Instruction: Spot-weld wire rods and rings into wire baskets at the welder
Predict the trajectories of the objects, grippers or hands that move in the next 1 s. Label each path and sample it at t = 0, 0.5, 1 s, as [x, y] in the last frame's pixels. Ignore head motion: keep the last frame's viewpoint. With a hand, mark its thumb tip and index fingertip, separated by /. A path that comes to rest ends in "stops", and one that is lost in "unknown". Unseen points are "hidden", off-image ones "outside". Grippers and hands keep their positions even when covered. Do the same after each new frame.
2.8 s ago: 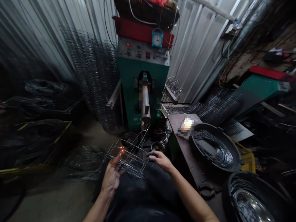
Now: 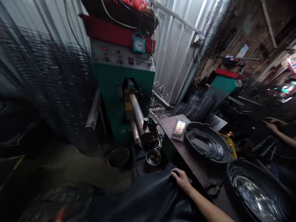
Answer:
wire basket frame: [72, 214] [108, 189] [160, 188]
right hand: [171, 172]/[170, 173] [168, 164]/[162, 148] [169, 186]/[164, 189]

